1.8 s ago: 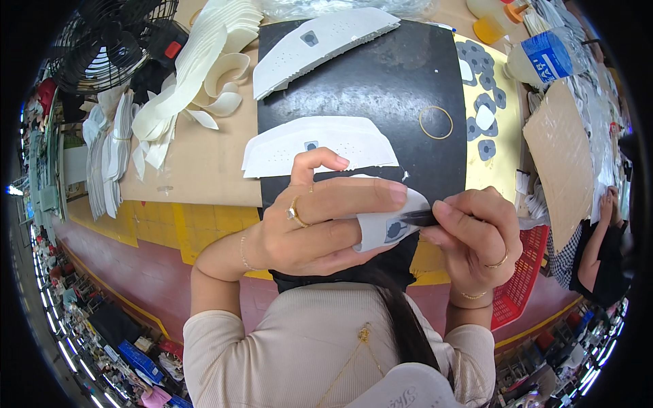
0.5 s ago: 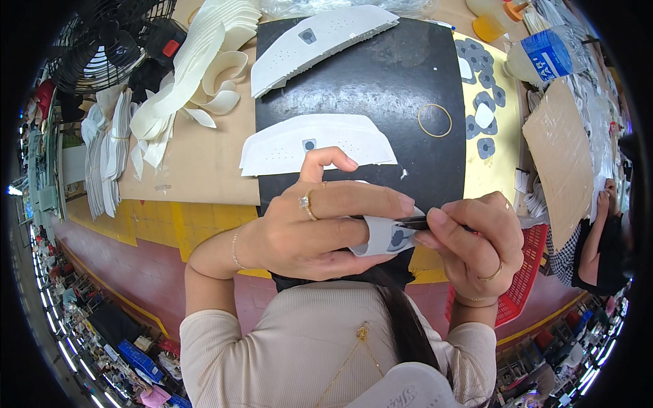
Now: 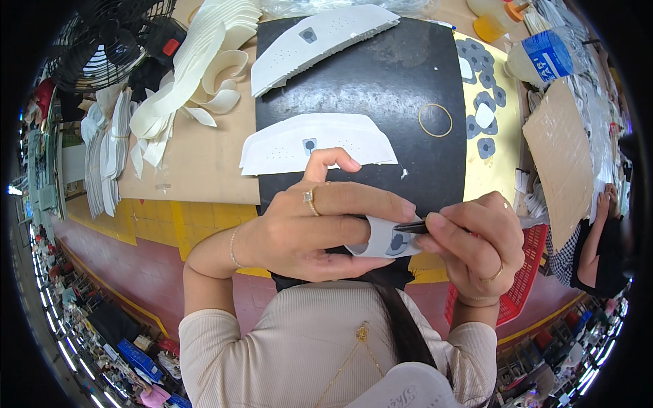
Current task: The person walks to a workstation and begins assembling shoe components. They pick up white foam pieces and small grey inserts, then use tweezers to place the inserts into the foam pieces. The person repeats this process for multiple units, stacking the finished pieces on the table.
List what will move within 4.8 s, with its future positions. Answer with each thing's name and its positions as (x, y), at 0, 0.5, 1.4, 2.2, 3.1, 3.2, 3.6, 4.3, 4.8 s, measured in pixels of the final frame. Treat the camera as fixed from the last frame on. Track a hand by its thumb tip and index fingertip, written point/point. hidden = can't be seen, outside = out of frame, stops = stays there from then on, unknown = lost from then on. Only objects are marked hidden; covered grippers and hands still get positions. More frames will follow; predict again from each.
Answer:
small dark thread snips: (414, 226) (450, 216) hidden (399, 238) (441, 206) (440, 208) (432, 207) (432, 207) (451, 202)
white shoe panel with grey insert: (391, 240) (382, 232) (369, 196) (369, 196) (314, 145) (314, 145) (314, 145) (314, 145) hidden
white shoe panel with grey insert: (309, 37) (309, 37) (309, 37) (309, 37) (309, 37) (309, 37) (299, 36) (309, 38) (311, 143)
left hand: (369, 257)/(347, 250) (358, 246)/(357, 233) (337, 225)/(356, 202) (344, 218)/(349, 184) (299, 71)/(276, 40) (308, 60)/(283, 29) (309, 56)/(293, 29) (306, 53)/(299, 32) (300, 151)/(297, 132)
right hand: (409, 244)/(431, 220) (413, 247)/(409, 202) (402, 225)/(383, 196) (412, 226)/(391, 193) (437, 197)/(420, 172) (434, 198)/(418, 175) (429, 197)/(412, 174) (428, 196)/(410, 175) (441, 192)/(428, 168)

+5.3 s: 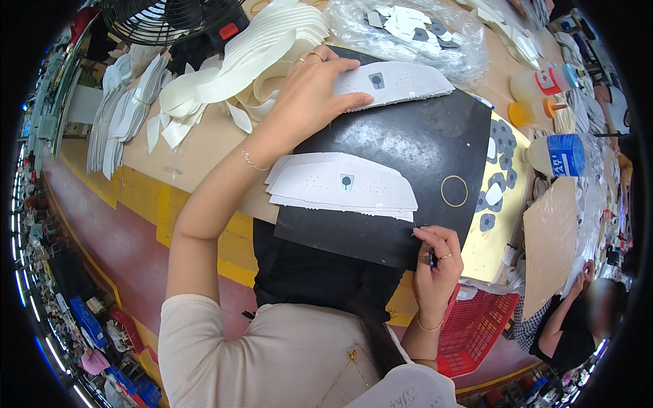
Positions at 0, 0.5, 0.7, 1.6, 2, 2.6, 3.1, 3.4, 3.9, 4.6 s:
small dark thread snips: (432, 259) (429, 257) (429, 258) (426, 260) (426, 259) (428, 261) (426, 262) (426, 263) (423, 263) (473, 277)
white shoe panel with grey insert: (377, 81) (377, 82) (386, 115) (354, 162) stops
white shoe panel with grey insert: hidden hidden (376, 81) (376, 81) (377, 88) (347, 193) stops
white shoe panel with grey insert: hidden hidden hidden hidden hidden (388, 80) (388, 80) (388, 80) (392, 80) (426, 209)
left hand: (367, 100)/(350, 61) (364, 90)/(358, 67) (369, 122)/(372, 111) (364, 104)/(353, 66) (360, 95)/(358, 76) (344, 134)/(336, 104) (381, 100)/(372, 58) (380, 99)/(374, 61) (381, 89)/(382, 61) (418, 217)/(427, 169)
right hand: (425, 247)/(418, 231) (423, 246)/(416, 231) (425, 249)/(418, 230) (423, 245)/(418, 227) (422, 244)/(418, 227) (423, 243)/(419, 229) (422, 245)/(418, 230) (422, 247)/(418, 229) (422, 249)/(418, 229) (454, 243)/(479, 232)

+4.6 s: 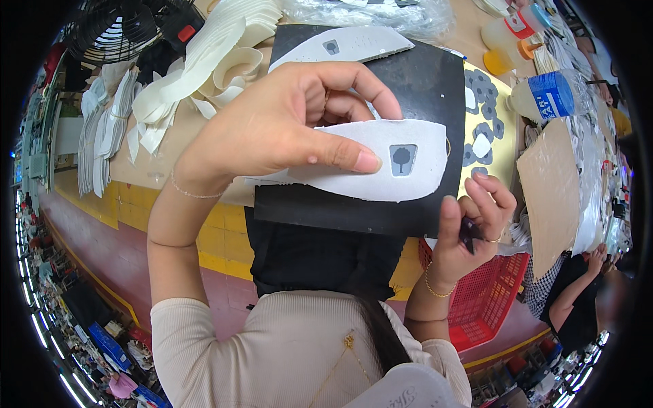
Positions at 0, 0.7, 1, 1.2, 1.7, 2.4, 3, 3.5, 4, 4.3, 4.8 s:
small dark thread snips: (467, 234) (444, 233) (442, 226) (418, 244) (404, 233) (405, 235) (402, 237) (401, 244) (397, 242) (396, 242) (391, 242)
white shoe panel with grey insert: (393, 160) (405, 233) (388, 225) (375, 219) (370, 235) (376, 238) (374, 241) (371, 247) (372, 246) (370, 250) (368, 253)
left hand: (380, 167)/(387, 118) (383, 258)/(388, 229) (373, 262)/(369, 236) (367, 247)/(351, 232) (361, 258)/(345, 245) (362, 262)/(353, 246) (361, 262)/(329, 252) (356, 268)/(327, 256) (354, 265)/(333, 252) (346, 272)/(300, 252) (344, 275)/(334, 250)
right hand: (441, 199)/(466, 183) (392, 218)/(402, 199) (399, 226)/(437, 191) (384, 251)/(420, 209) (379, 250)/(410, 207) (385, 247)/(414, 216) (386, 247)/(407, 219) (388, 255)/(407, 226) (386, 255)/(402, 223) (386, 254)/(401, 223) (391, 256)/(397, 227)

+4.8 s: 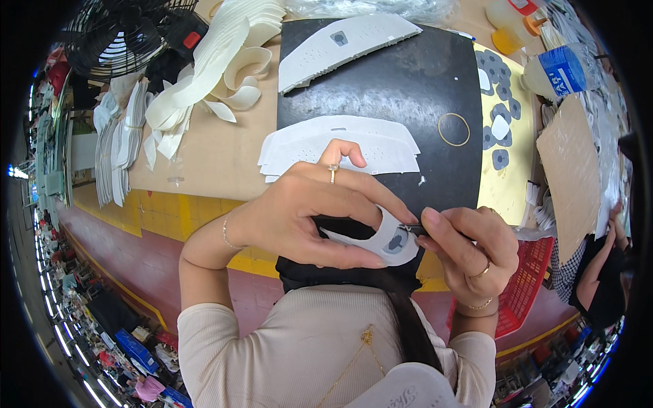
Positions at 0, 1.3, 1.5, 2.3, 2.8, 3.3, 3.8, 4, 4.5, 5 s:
small dark thread snips: (417, 230) (490, 241) (470, 206) (452, 185) (442, 190) (442, 193) (441, 202) (439, 204) (439, 211) (454, 202)
white shoe panel with grey insert: (394, 242) (405, 228) (402, 208) (405, 182) (404, 197) (409, 202) (412, 211) (412, 215) (413, 220) (417, 203)
left hand: (371, 265)/(359, 240) (381, 247)/(364, 219) (384, 205)/(378, 148) (396, 210)/(399, 122) (388, 218)/(413, 161) (398, 223)/(420, 166) (391, 233)/(421, 181) (396, 238)/(424, 186) (392, 241)/(422, 193) (397, 227)/(426, 168)
right hand: (418, 244)/(422, 213) (429, 223)/(438, 191) (420, 218)/(422, 191) (439, 205)/(465, 168) (433, 208)/(453, 174) (436, 207)/(456, 182) (437, 219)/(454, 203) (439, 220)/(454, 203) (443, 217)/(456, 205) (449, 215)/(467, 192)

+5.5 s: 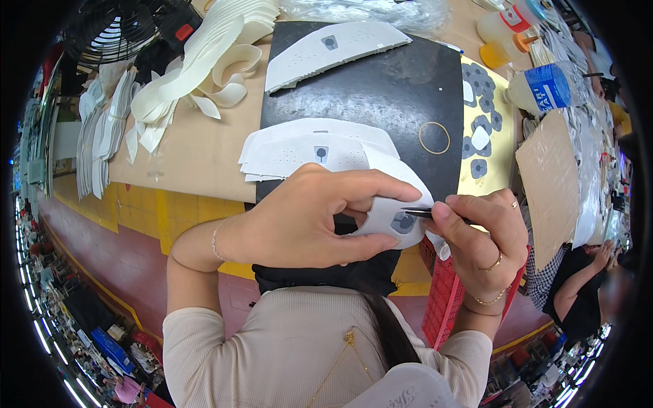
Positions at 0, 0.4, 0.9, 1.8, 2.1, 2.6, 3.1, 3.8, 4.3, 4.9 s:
small dark thread snips: (422, 213) (417, 220) (437, 215) (456, 198) (471, 226) (454, 212) (466, 215) (434, 194) (431, 196) (428, 192)
white shoe panel with grey insert: (401, 219) (398, 229) (393, 180) (394, 199) stops
left hand: (380, 243)/(411, 192) (380, 254)/(411, 205) (368, 206)/(389, 165) (366, 230)/(384, 204) (370, 224)/(390, 197) (366, 226)/(392, 199) (366, 224)/(383, 202) (359, 227)/(384, 204) (359, 226)/(385, 205) (361, 229)/(389, 205)
right hand: (432, 230)/(436, 208) (434, 235)/(434, 219) (390, 211)/(403, 184) (434, 209)/(445, 195) (432, 229)/(448, 196) (426, 221)/(442, 226) (433, 214)/(452, 199) (420, 202)/(429, 183) (414, 204)/(428, 192) (414, 202)/(430, 185)

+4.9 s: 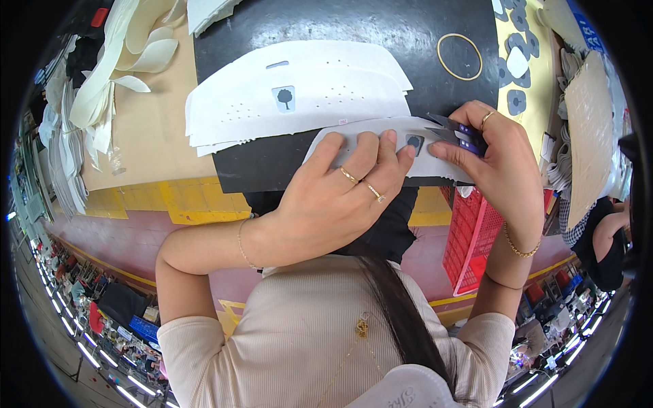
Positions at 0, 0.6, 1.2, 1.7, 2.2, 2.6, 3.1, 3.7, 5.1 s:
small dark thread snips: (456, 134) (454, 135) (453, 135) (495, 155) (453, 191) (421, 216) (439, 194) (416, 192) (472, 157)
white shoe panel with grey insert: (413, 146) (410, 146) (408, 146) (406, 145) (407, 147) (405, 139) (406, 142) (399, 143) (285, 81)
left hand: (366, 185)/(402, 152) (367, 186)/(409, 158) (374, 187)/(406, 155) (375, 186)/(404, 152) (360, 185)/(399, 158) (363, 178)/(388, 147) (368, 178)/(392, 139) (361, 178)/(385, 144) outside
right hand: (437, 148)/(457, 123) (437, 147)/(454, 124) (435, 146)/(452, 126) (464, 149)/(465, 110) (441, 181)/(428, 141) (444, 193)/(422, 150) (452, 181)/(428, 132) (457, 167)/(418, 129) (457, 136)/(441, 107)

